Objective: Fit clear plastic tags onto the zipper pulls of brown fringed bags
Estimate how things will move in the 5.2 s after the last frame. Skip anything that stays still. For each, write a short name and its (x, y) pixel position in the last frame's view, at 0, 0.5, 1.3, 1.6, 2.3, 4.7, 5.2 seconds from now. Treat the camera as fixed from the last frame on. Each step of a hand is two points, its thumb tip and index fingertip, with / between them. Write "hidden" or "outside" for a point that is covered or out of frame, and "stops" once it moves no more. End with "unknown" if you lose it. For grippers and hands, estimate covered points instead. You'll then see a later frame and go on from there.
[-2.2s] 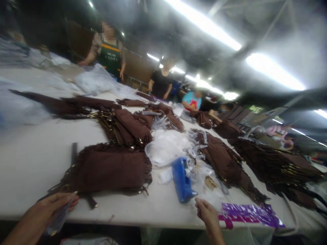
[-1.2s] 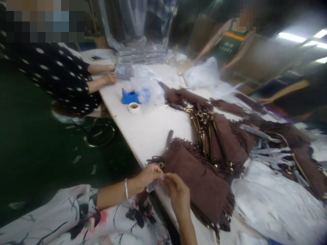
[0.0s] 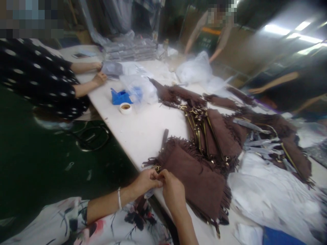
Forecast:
short clear plastic sleeve: (150, 192) (152, 190) (154, 190) (153, 192) (152, 194) (157, 192) (153, 193)
left hand: (163, 185)/(159, 181) (161, 178)/(159, 181) (162, 179)/(159, 181) (162, 181)/(160, 182) (163, 184)/(160, 182) (162, 192)/(163, 186) (166, 186)/(163, 188)
right hand: (166, 182)/(160, 179) (166, 182)/(162, 177) (163, 185)/(161, 182) (159, 189)/(160, 183) (162, 188)/(161, 184) (166, 191)/(168, 186) (162, 189)/(164, 189)

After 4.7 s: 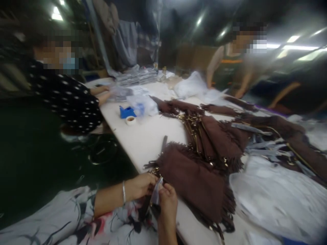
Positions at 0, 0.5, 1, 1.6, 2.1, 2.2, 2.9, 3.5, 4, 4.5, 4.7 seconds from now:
brown fringed bag: (194, 181) (194, 181) (194, 183) (190, 172) (188, 174) (188, 174) (186, 176) (189, 177) (193, 178) stops
short clear plastic sleeve: (156, 192) (153, 193) (154, 193) (164, 185) stops
long clear plastic sleeve: hidden hidden hidden hidden hidden hidden hidden (258, 227) (185, 218) (143, 195) (137, 194)
left hand: (158, 187)/(160, 183) (162, 181)/(160, 184) (155, 179)/(156, 186) (157, 170)/(156, 172) unknown
right hand: (162, 186)/(166, 185) (159, 185)/(162, 187) (159, 186)/(162, 188) (177, 181)/(176, 174) (247, 232)/(247, 229) (271, 235)/(275, 237) (257, 217)/(254, 215) (270, 228)/(263, 229) (196, 221)/(197, 229) (165, 189)/(168, 201) (159, 187)/(160, 195)

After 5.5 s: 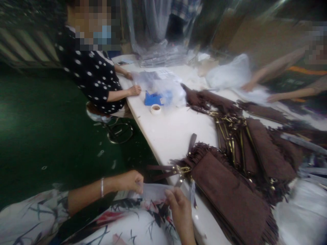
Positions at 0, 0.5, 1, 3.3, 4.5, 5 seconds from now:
brown fringed bag: (232, 196) (232, 196) (228, 191) (220, 189) (229, 193) (228, 196)
long clear plastic sleeve: (152, 192) (144, 191) (141, 183) hidden (176, 184) (173, 185)
left hand: (144, 194)/(141, 191) (142, 192)/(140, 193) (144, 179)/(141, 181) unknown
right hand: (168, 190)/(169, 200) (157, 185)/(159, 196) (164, 178)/(162, 180) (185, 177)/(180, 176) unknown

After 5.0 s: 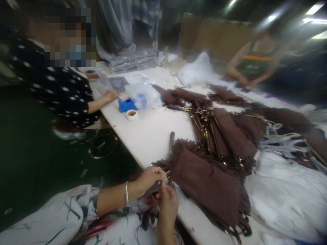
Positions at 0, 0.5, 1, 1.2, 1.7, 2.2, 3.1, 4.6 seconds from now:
long clear plastic sleeve: (154, 189) (151, 189) (146, 193) (147, 191) (150, 190) (146, 190) (151, 185) (159, 183)
left hand: (167, 177)/(165, 178) (171, 172)/(169, 172) (166, 177)/(167, 176) (166, 176)/(167, 176) (167, 174)/(168, 177) (163, 180)/(167, 177) (161, 179)/(158, 177) (161, 183)/(159, 181)
right hand: (165, 183)/(163, 187) (165, 184)/(162, 187) (165, 188)/(163, 190) (165, 187)/(163, 188) (166, 183)/(166, 185) (166, 180)/(166, 183) (165, 184)/(163, 186) (164, 191)/(160, 184)

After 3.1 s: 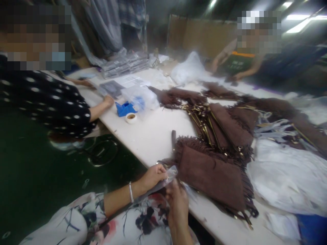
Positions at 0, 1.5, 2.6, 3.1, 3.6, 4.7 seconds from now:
long clear plastic sleeve: (160, 182) (168, 180) hidden hidden (159, 195) (151, 196)
right hand: (174, 180)/(171, 183) (174, 187)/(169, 181) outside outside outside (173, 185)/(166, 177)

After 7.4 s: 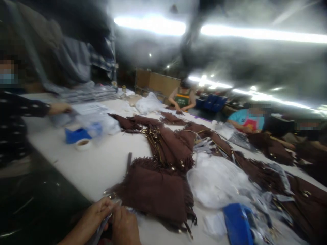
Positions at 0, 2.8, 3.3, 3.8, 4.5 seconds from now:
brown fringed bag: (156, 192) (151, 188) (170, 194) (249, 180) hidden
long clear plastic sleeve: (105, 223) outside (145, 231) (145, 231) hidden
left hand: (117, 203)/(112, 211) (122, 209)/(117, 224) unknown
right hand: (118, 219)/(115, 208) (156, 216)/(152, 220) (193, 201)/(187, 204) (277, 180)/(261, 174) (147, 198)/(147, 193)

